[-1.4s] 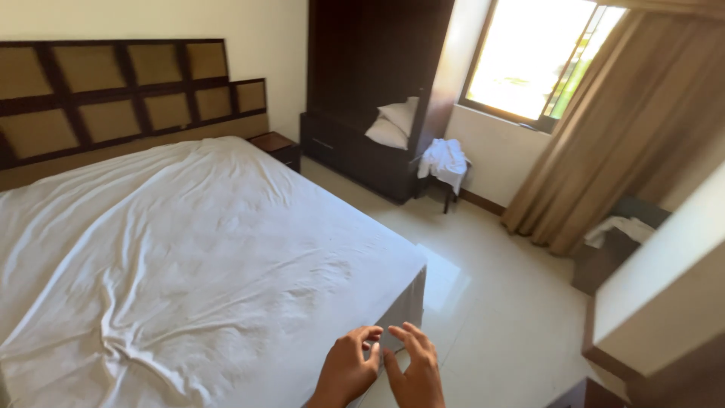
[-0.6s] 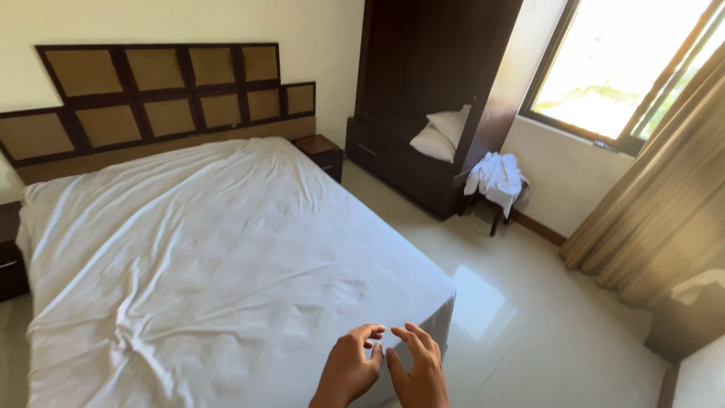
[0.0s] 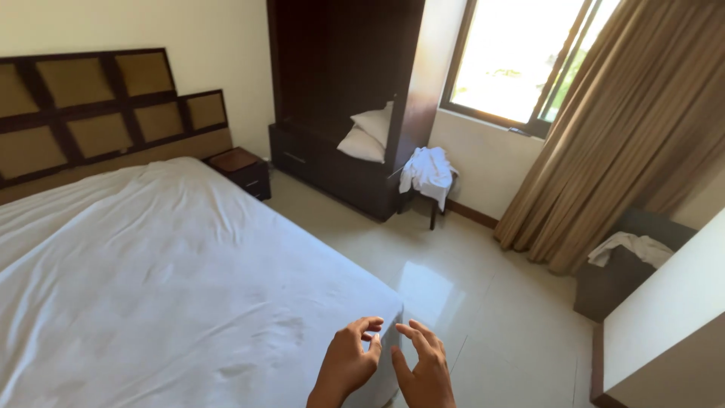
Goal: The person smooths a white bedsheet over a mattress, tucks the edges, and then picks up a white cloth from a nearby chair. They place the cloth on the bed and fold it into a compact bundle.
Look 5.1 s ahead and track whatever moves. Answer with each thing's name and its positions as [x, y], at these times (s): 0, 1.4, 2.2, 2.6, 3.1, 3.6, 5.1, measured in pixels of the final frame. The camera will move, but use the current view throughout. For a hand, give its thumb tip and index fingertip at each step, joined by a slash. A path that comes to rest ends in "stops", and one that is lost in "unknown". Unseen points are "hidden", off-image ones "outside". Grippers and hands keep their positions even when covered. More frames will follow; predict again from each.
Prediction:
left hand: [378, 338]/[381, 322] [424, 217]/[421, 212] [408, 185]/[403, 181] [406, 184]/[399, 181] [388, 178]/[381, 173] [375, 165]/[368, 162] [316, 125]/[310, 123]
right hand: [394, 348]/[398, 325] [431, 228]/[429, 215] [417, 192]/[411, 184] [416, 189]/[408, 180] [398, 182]/[391, 174] [380, 174]/[372, 166] [321, 130]/[314, 123]

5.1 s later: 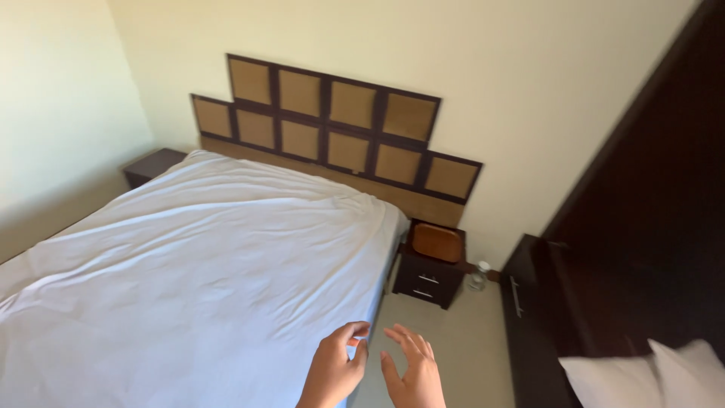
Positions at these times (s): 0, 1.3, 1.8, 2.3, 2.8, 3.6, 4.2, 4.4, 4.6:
left hand: [364, 342]/[367, 325] [444, 212]/[442, 205] [437, 177]/[435, 173] [424, 163]/[419, 160] [399, 158]/[393, 155] [342, 149]/[334, 148] [354, 158]/[345, 159] [357, 157]/[347, 158] [359, 155]/[349, 155]
right hand: [385, 356]/[389, 329] [460, 222]/[459, 214] [449, 184]/[448, 178] [431, 163]/[427, 158] [405, 160]/[399, 152] [350, 146]/[342, 139] [359, 155]/[347, 150] [361, 154]/[350, 148] [364, 151]/[354, 145]

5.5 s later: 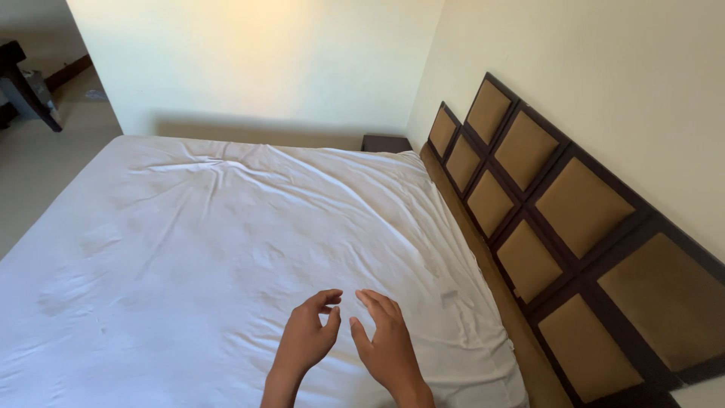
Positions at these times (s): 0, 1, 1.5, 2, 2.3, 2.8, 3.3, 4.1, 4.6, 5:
white bedsheet: [244, 244] [244, 244] [244, 244] [244, 244] [244, 244] [244, 244] [244, 244] [280, 260] [270, 255] [269, 259]
left hand: [337, 310]/[338, 292] [386, 353]/[383, 331] [365, 373]/[362, 350] [304, 373]/[306, 352] [289, 383]/[292, 364] [305, 387]/[307, 372] outside/[316, 405] [320, 361]/[315, 342] [310, 356]/[311, 350] [304, 367]/[306, 366]
right hand: [353, 321]/[357, 294] [413, 362]/[415, 332] [394, 378]/[396, 347] [337, 373]/[343, 345] [316, 391]/[321, 365] [348, 386]/[354, 364] outside/[334, 398] [326, 354]/[338, 337] [325, 352]/[328, 350] [320, 363]/[322, 361]

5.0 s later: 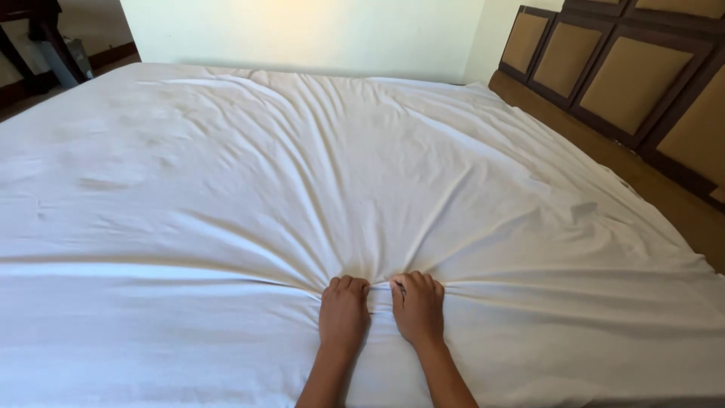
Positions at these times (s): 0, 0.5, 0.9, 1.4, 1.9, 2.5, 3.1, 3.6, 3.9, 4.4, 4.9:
white bedsheet: [306, 176] [309, 184] [310, 177] [317, 181] [325, 187] [321, 189] [322, 193] [302, 189] [279, 193] [262, 195] [249, 202]
left hand: [364, 291]/[366, 291] [361, 297]/[364, 294] [366, 301]/[367, 299] [457, 350]/[458, 324] [495, 361]/[490, 353] [493, 375]/[478, 381] [487, 378]/[475, 382] [352, 368]/[340, 336] [231, 360]/[197, 334] [210, 357]/[214, 351] outside/[160, 398]
right hand: [391, 286]/[395, 285] [388, 300]/[391, 298] [406, 312]/[409, 309] [506, 358]/[512, 340] [519, 352]/[525, 364] [517, 366]/[521, 387] [489, 381]/[495, 379] [368, 374]/[374, 351] [270, 388]/[289, 338] [262, 372]/[261, 365] outside

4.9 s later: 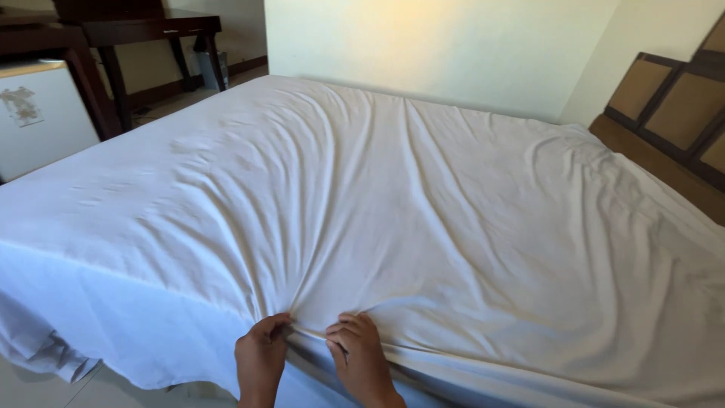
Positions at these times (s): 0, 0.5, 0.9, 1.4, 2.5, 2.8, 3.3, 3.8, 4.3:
white bedsheet: [357, 193] [400, 194] [424, 187] [486, 187] [550, 229] [548, 224] [503, 195] [441, 180] [422, 181]
left hand: [280, 329]/[284, 317] [409, 340]/[396, 302] [535, 370]/[527, 323] outside/[661, 361] outside outside outside [692, 391]/[696, 367] [539, 302]/[530, 274]
right hand: [329, 344]/[328, 340] [437, 357]/[434, 333] [556, 367]/[571, 340] [681, 386]/[708, 373] outside outside outside [705, 360]/outside [540, 294]/[564, 284]

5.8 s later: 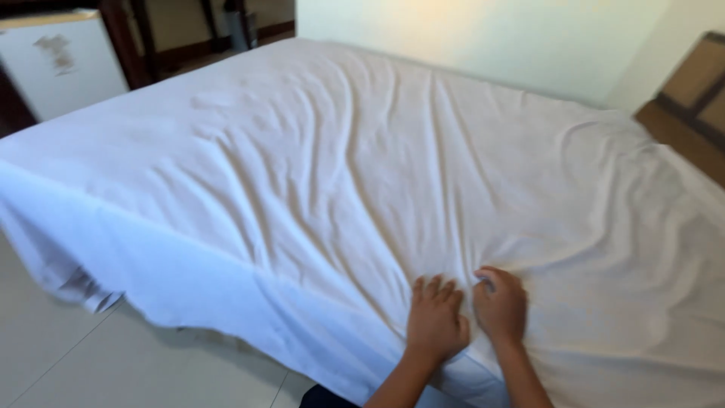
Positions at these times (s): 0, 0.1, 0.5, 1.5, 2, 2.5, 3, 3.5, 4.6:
white bedsheet: [391, 176] [389, 175] [378, 165] [342, 148] [326, 141] [285, 118] [286, 122] [290, 128] [342, 140]
left hand: [459, 318]/[457, 293] [456, 318]/[455, 294] [454, 323]/[450, 297] [330, 273]/[313, 246] [254, 243]/[233, 221] [200, 209]/[169, 193] [159, 200]/[118, 210] [121, 215]/[114, 216] [369, 257]/[353, 228]

